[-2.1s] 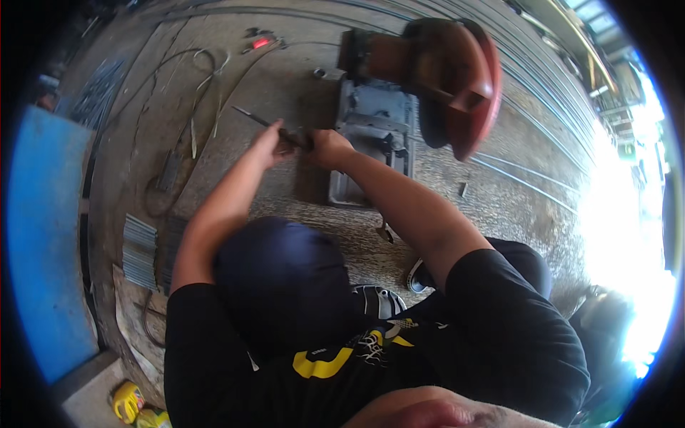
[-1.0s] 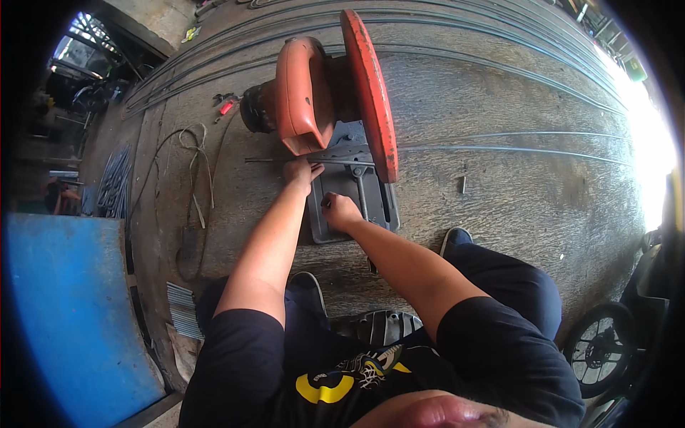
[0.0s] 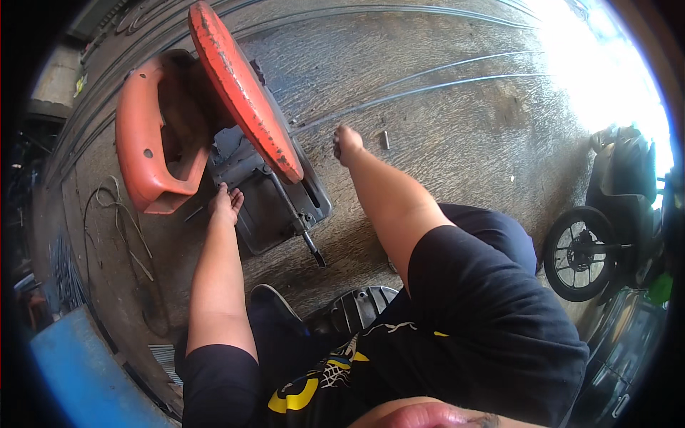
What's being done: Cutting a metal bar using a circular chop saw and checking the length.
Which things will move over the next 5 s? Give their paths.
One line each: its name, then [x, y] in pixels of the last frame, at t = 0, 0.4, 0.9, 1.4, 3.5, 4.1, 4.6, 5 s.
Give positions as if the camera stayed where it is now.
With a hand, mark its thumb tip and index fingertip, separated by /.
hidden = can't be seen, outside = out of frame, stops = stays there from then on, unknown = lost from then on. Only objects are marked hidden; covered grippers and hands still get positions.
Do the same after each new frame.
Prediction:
short dark metal bar: [223, 193] [216, 198] [207, 205] [205, 213] [224, 182] [223, 180] [225, 180] [225, 191]
pair of long steel rods: [439, 77] [418, 80] [412, 81] [393, 85] [434, 76] [431, 77] [440, 72] [433, 69]
left hand: [224, 182]/[229, 188] [228, 182]/[236, 195] [226, 181]/[232, 192] [194, 213]/[206, 215] [204, 192]/[211, 189] [199, 191]/[201, 190] [201, 192]/[203, 188] [201, 205]/[200, 201]
right hand: [337, 126]/[335, 131] [340, 106]/[339, 114] [334, 115]/[327, 117] [322, 118]/[320, 125] [340, 115]/[335, 122] [354, 109]/[343, 116] [382, 94]/[370, 99] [359, 97]/[360, 99]

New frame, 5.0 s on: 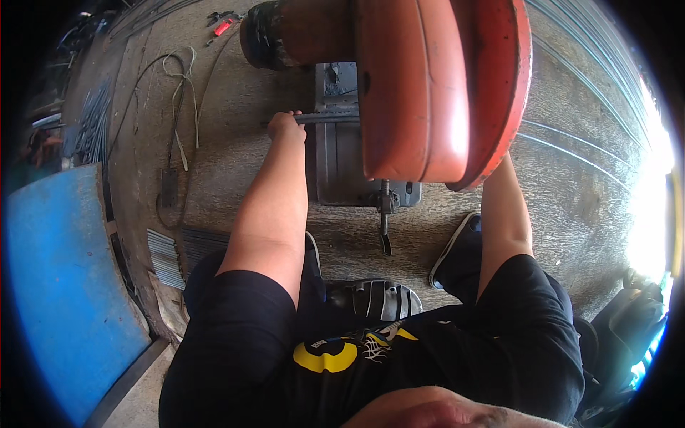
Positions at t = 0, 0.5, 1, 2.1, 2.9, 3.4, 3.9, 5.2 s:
short dark metal bar: [318, 119] [291, 122] [304, 118] [327, 110] [322, 112] [321, 111] hidden hidden
right hand: [493, 114]/[493, 116] [487, 103]/[485, 104] [486, 104]/[487, 108] [503, 111]/[486, 109] [486, 99]/[467, 96] [504, 115]/[490, 110] [509, 118]/[495, 113] [497, 112]/[488, 114]

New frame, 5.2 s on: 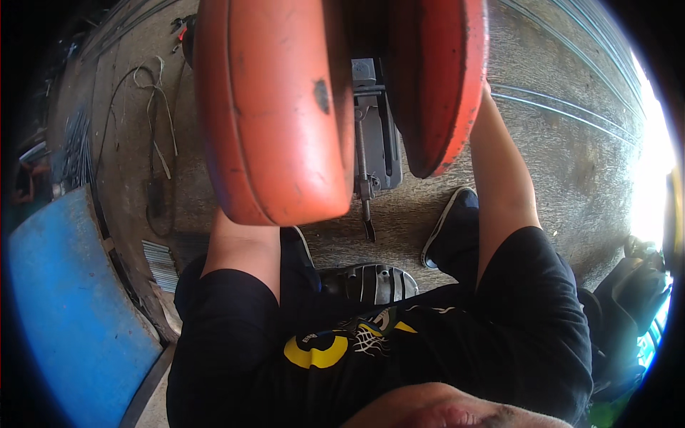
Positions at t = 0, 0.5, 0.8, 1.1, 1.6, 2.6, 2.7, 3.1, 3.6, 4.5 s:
pair of long steel rods: [557, 107] [551, 109] [569, 148] stops
orange chop saw head: [332, 91] [332, 91] [332, 91] [401, 59] [379, 79] [367, 120] [351, 117] [363, 125] [363, 108] [357, 93]
left hand: [243, 110]/[246, 106] [233, 106]/[236, 100] [247, 104]/[249, 99] [272, 100]/[275, 96] unknown
right hand: [477, 81]/[468, 84] [461, 85]/[456, 81] [487, 43]/[481, 43] unknown

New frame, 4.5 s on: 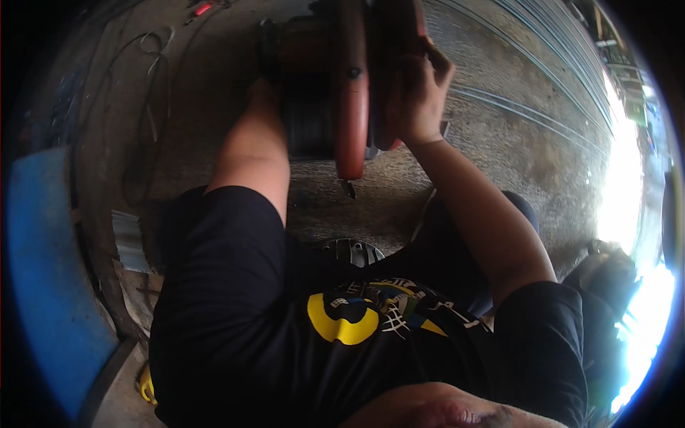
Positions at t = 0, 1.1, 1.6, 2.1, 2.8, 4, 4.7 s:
short dark metal bar: hidden [256, 96] [224, 116] [195, 131] [190, 132] [221, 141] [221, 141]
orange chop saw head: [362, 73] [376, 67] [374, 60] stops
right hand: [411, 78]/[410, 64] [406, 72]/[406, 57] [363, 35]/[371, 19] [259, 117]/[258, 109] [242, 136]/[243, 131] [362, 175]/[367, 173] [354, 155]/[350, 162]

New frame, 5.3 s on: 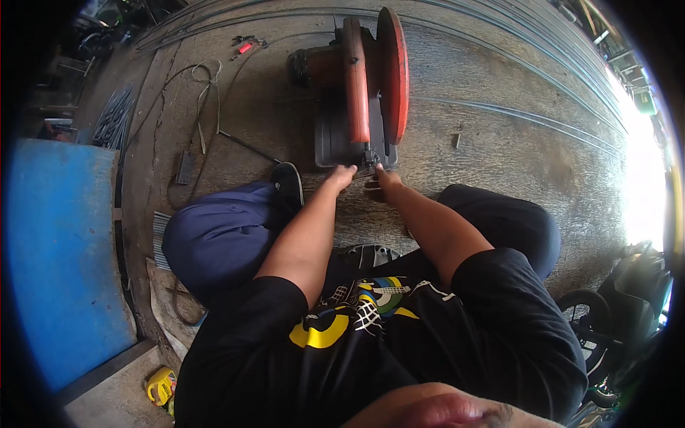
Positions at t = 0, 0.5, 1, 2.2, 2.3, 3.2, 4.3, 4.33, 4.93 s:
orange chop saw head: [364, 73] [364, 73] [364, 73] [364, 73] [364, 73] [364, 73] [349, 21] [355, 21] [349, 60]
vise screw with handle: [372, 186] [368, 172] [359, 174] stops
left hand: [353, 162]/[347, 170] [360, 162]/[355, 173] [357, 173]/[357, 177] [363, 174]/[351, 175] [368, 175]/[352, 179] [335, 149]/[332, 156] outside outside [359, 44]/[349, 47]
right hand: [373, 165]/[372, 173] [350, 176]/[359, 185] [357, 172]/[366, 181] [364, 174]/[371, 173] [369, 177]/[377, 175] [412, 176]/[416, 179] outside outside [370, 29]/[387, 28]

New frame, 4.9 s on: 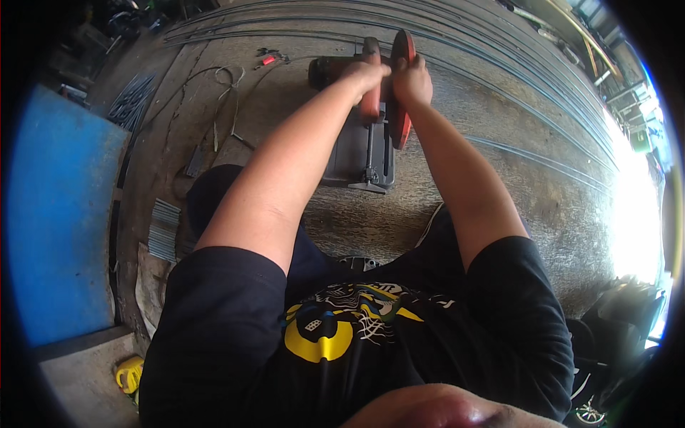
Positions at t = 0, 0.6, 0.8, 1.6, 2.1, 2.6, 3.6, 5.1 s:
orange chop saw head: [381, 83] [383, 100] [381, 104] stops
left hand: [393, 72]/[383, 73] [389, 105]/[381, 111] [390, 111]/[382, 117] [387, 119]/[378, 127] [386, 120]/[376, 128] stops
right hand: [405, 61]/[419, 62] [403, 90]/[422, 83] [404, 95]/[421, 88] [402, 102]/[419, 96] [401, 103]/[418, 97] [402, 104]/[420, 97] stops

